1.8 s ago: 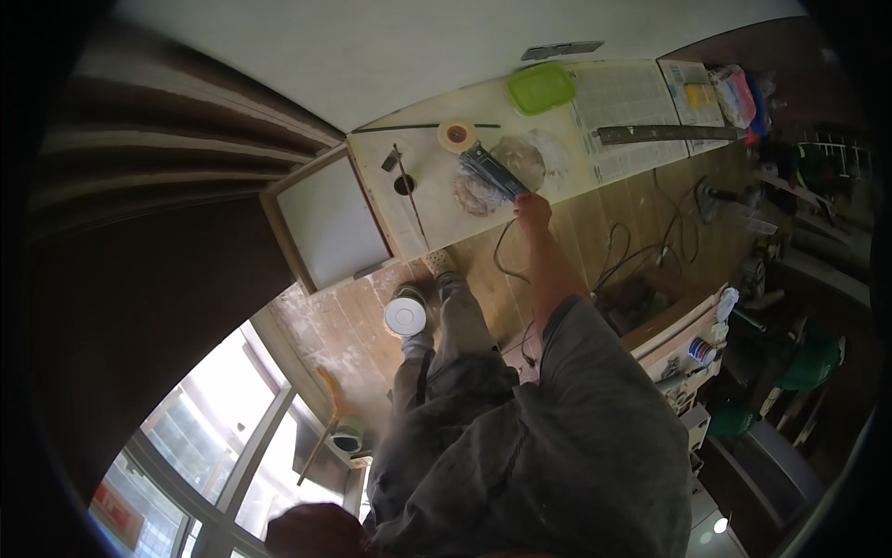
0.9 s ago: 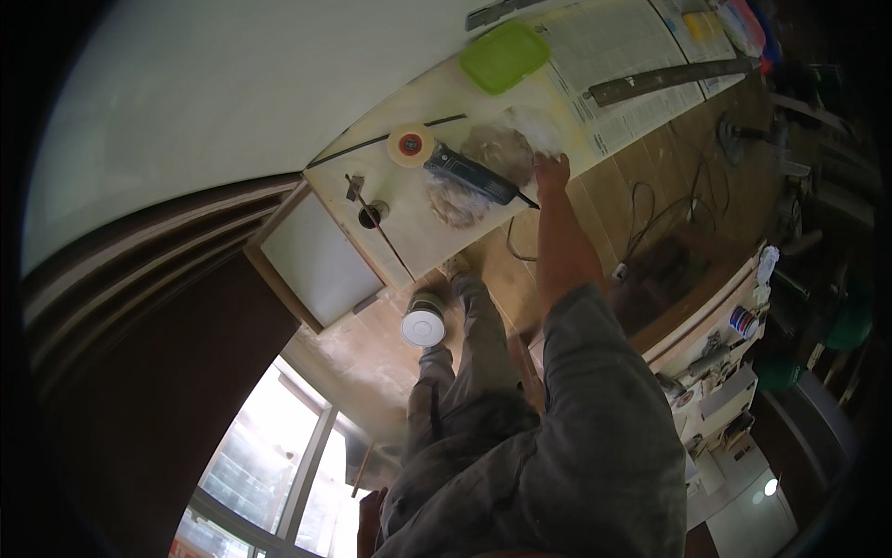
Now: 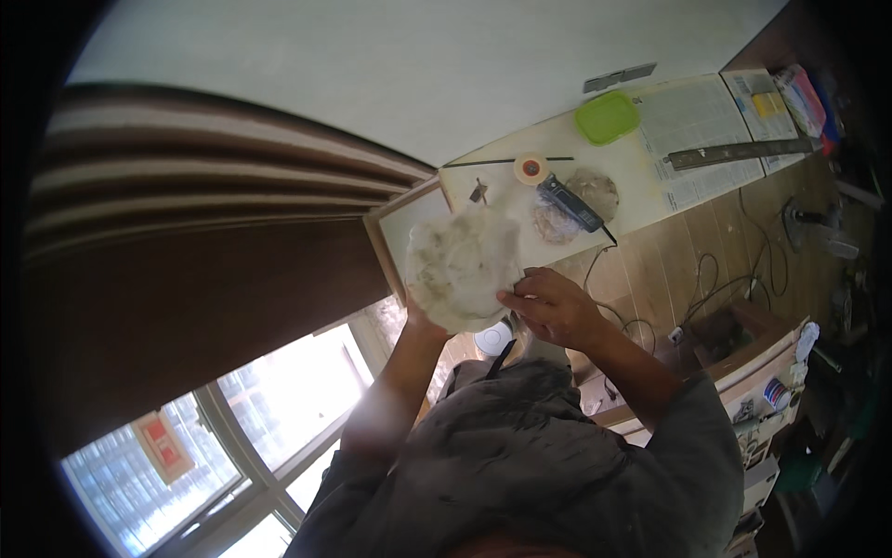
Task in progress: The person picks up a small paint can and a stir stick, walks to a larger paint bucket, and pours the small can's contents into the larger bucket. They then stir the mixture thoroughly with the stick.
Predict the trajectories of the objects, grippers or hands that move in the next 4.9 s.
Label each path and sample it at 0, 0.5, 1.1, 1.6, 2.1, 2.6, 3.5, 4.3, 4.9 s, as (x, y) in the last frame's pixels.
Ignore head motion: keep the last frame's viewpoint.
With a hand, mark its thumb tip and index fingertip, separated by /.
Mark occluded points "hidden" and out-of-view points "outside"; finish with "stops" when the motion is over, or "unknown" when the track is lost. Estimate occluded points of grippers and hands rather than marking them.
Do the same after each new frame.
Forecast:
white cloth rag: (463, 268) (339, 394) outside outside (329, 421) (400, 445) hidden hidden hidden
small tin can: (489, 215) (489, 215) (489, 215) (489, 215) (489, 215) (489, 215) (413, 316) (304, 457) (312, 466)
long thin red stir brush: (492, 223) (492, 223) (492, 223) (492, 223) (492, 223) (510, 207) (373, 285) (337, 551) (347, 557)
left hand: (408, 256)/(459, 233) (337, 359)/(347, 341) outside (295, 557)/(277, 527) (343, 429)/(337, 402) (406, 467)/(393, 451) (395, 392)/(360, 370) (313, 464)/(271, 456) (320, 469)/(283, 465)
right hand: (522, 308)/(503, 292) (404, 408)/(390, 365) outside (296, 556)/outside (431, 282)/(431, 270) (509, 240)/(520, 236) (416, 332)/(399, 305) outside outside/(356, 551)

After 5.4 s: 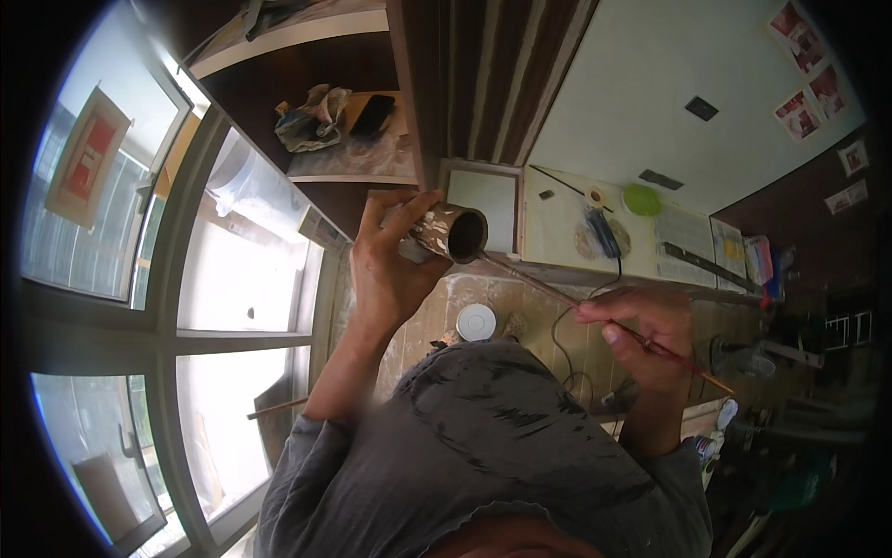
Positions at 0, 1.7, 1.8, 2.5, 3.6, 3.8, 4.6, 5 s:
white cloth rag: hidden (617, 292) (628, 291) (677, 267) (793, 307) (797, 300) (813, 276) (817, 273)
small tin can: (453, 232) (642, 239) (653, 241) (696, 250) (799, 304) (801, 298) (816, 272) (820, 265)
long thin red stir brush: (592, 312) hidden hidden (675, 416) (776, 397) (781, 402) (813, 368) (821, 369)
left hand: (444, 250)/(437, 192) (643, 263)/(645, 230) (652, 267)/(653, 235) (695, 263)/(697, 250) (796, 313)/(802, 307) (799, 306)/(805, 301) (815, 278)/(820, 274) (819, 273)/(823, 268)
right hand: (608, 330)/(590, 310) (627, 391)/(620, 392) (632, 393)/(625, 393) (667, 417)/(664, 412) (771, 396)/(771, 395) (778, 401)/(774, 400) (811, 372)/(808, 372) (827, 370)/(822, 374)

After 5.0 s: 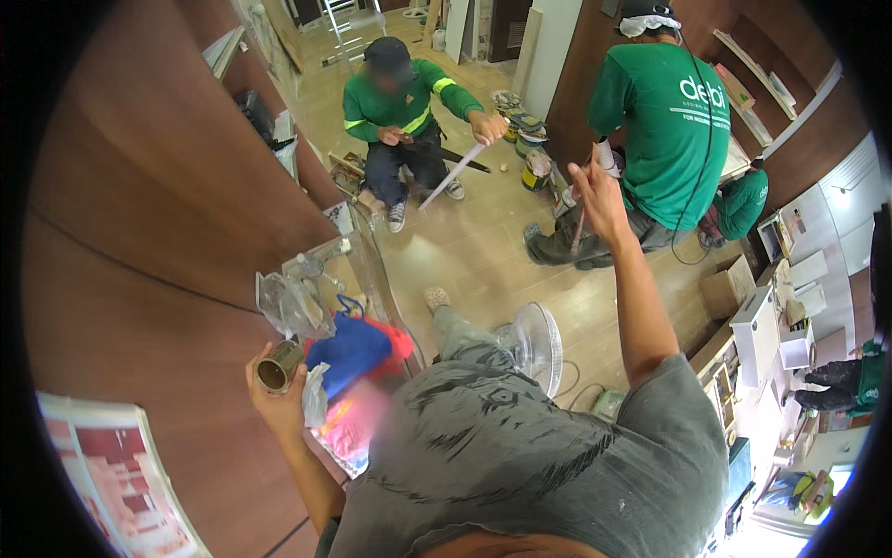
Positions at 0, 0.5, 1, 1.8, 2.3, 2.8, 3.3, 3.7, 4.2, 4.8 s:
white cloth rag: (315, 396) (301, 228) hidden hidden (480, 56) (481, 47) hidden hidden hidden hidden
small tin can: (279, 367) (274, 205) (296, 143) (434, 52) (482, 41) (476, 42) (466, 53) (471, 66) stops
long thin red stir brush: (581, 223) (507, 124) (502, 115) (504, 56) (487, 23) (462, 40) (454, 49) (462, 64) stops
gray sheet with wide paintbrush: hidden (532, 122) (532, 122) (532, 122) (532, 122) (532, 122) (531, 127) (532, 135) (546, 136) (519, 105)
left hand: (303, 368)/(273, 345) (298, 211)/(270, 191) (319, 148)/(294, 131) (460, 54)/(422, 53) (493, 46)/(485, 37) (485, 43)/(480, 43) (474, 55)/(467, 55) (477, 69)/(474, 69) stops
right hand: (571, 169)/(573, 179) (509, 132)/(508, 134) (503, 125)/(495, 125) (503, 38)/(499, 50) (503, 23)/(499, 27) (496, 49)/(489, 53) (526, 126)/(540, 127) (527, 135)/(540, 131) (545, 131)/(551, 137) (526, 99)/(528, 103)

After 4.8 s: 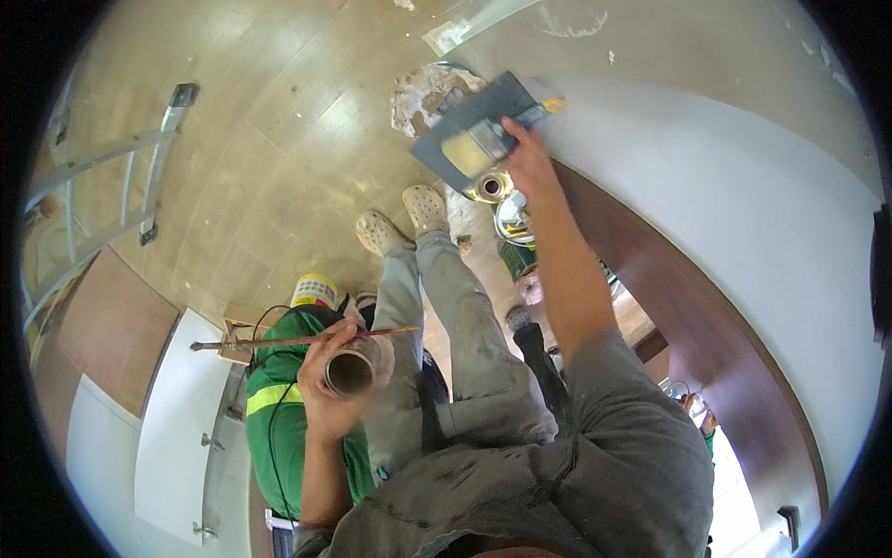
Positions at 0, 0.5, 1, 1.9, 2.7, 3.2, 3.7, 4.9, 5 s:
small tin can: (354, 370) (347, 382) (343, 384) (260, 513) hidden hidden hidden hidden hidden
long thin red stir brush: (304, 339) (298, 353) (294, 357) (187, 487) hidden hidden hidden hidden hidden
gray sheet with wide paintbrush: (478, 135) (452, 112) (452, 112) (452, 112) hidden hidden hidden hidden hidden
large yellow paint can with gold cut lid: (488, 184) (488, 184) (479, 172) (407, 259) hidden hidden hidden hidden hidden
left hand: (382, 381)/(351, 327) (370, 390)/(342, 340) (368, 392)/(338, 344) (299, 533)/(232, 469) unknown
right hand: (504, 130)/(506, 118) (503, 127)/(511, 131) (494, 174)/(497, 161) (430, 224)/(461, 238) unknown

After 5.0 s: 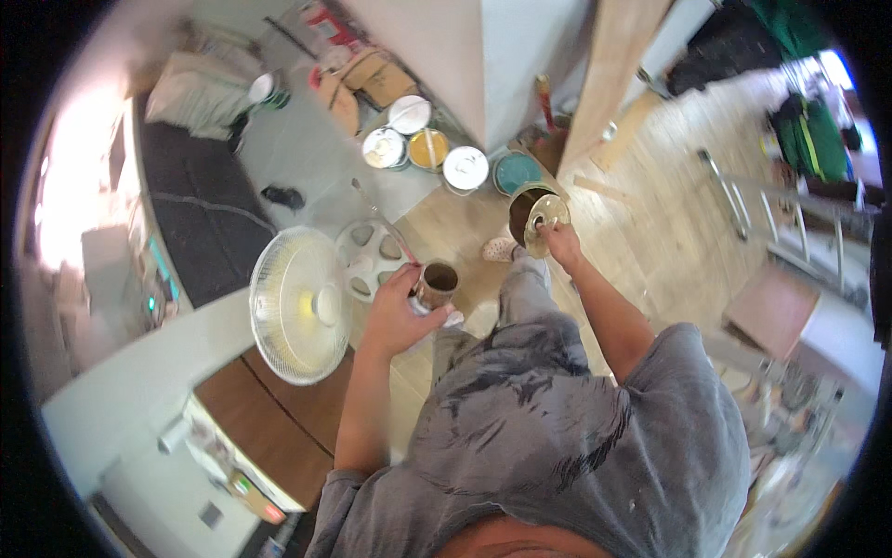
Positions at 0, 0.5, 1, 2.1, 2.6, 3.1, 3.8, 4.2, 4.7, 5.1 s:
white cloth rag: (443, 317) (438, 317) (456, 319) (452, 290) (480, 300) (510, 297) (492, 334) (514, 311) (483, 364) (464, 386)
small tin can: (436, 283) (449, 288) (463, 297) (445, 284) (499, 311) (515, 340) (511, 356) (524, 353) (483, 422) (464, 448)
long thin red stir brush: (390, 227) (417, 268) (434, 287) (421, 274) (461, 265) (506, 256) (526, 283) (582, 286) (596, 324) (591, 345)
large yellow paint can with gold cut lid: (537, 219) (549, 289) (530, 298) stops
green paint can with white lid: (466, 170) (466, 170) (466, 170) (463, 260) (451, 355) stops
left hand: (449, 310)/(432, 275) (457, 298)/(445, 278) (470, 310)/(463, 291) (452, 291)/(441, 271) (498, 293)/(499, 280) (522, 299)/(525, 278) (518, 331)/(526, 313) (522, 314)/(535, 299) (498, 356)/(512, 348) (480, 379)/(492, 372)
right hand: (539, 230)/(547, 234) (552, 290)/(554, 297) (552, 299)/(556, 304) (477, 279)/(473, 276) (463, 379)/(458, 376) (463, 367)/(460, 367) (522, 317)/(521, 306) (554, 302)/(555, 300) (569, 332)/(570, 324) (564, 356)/(566, 347)

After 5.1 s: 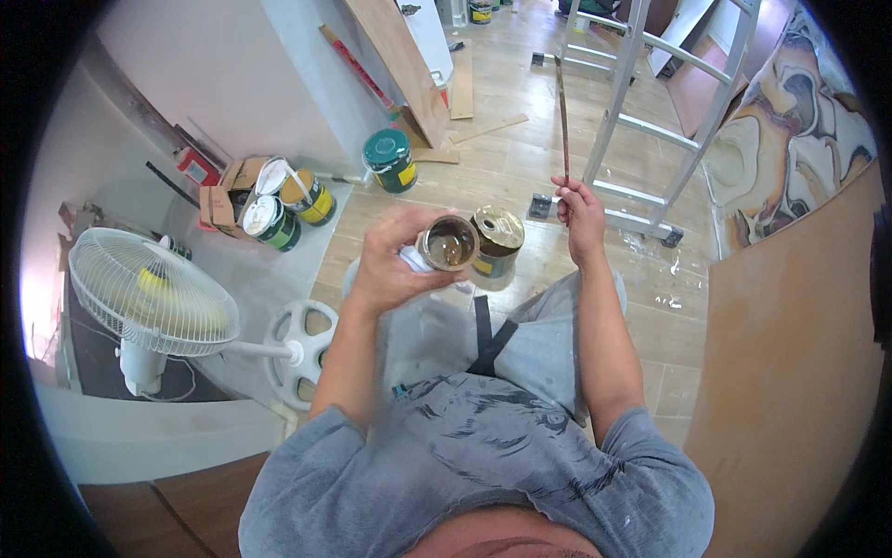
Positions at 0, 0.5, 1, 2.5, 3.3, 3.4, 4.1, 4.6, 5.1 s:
white cloth rag: (414, 259) (368, 178) (388, 188) (422, 244) stops
small tin can: (449, 243) (375, 114) (389, 131) (385, 141) (385, 141) (385, 141) (385, 141) hidden hidden
long thin red stir brush: (564, 133) (540, 103) (563, 125) (576, 144) (551, 164) (553, 166) (526, 190) (649, 204) (576, 126)
large yellow paint can with gold cut lid: (495, 240) (495, 240) (495, 240) (493, 210) (491, 259) (491, 258) (475, 283) (461, 184) (457, 169)
left hand: (458, 271)/(451, 215) (379, 142)/(365, 143) (391, 158)/(369, 160) (464, 155)/(456, 167) (413, 126)/(436, 135) (413, 130)/(435, 138) (374, 222)/(397, 208) (402, 124)/(413, 121) (399, 117)/(410, 115)
right hand: (564, 191)/(554, 181) (544, 154)/(537, 147) (567, 169)/(563, 168) (564, 180)/(563, 191) (537, 208)/(504, 220) (534, 209)/(502, 221) (517, 226)/(507, 241) (623, 218)/(591, 262) (571, 173)/(524, 150)

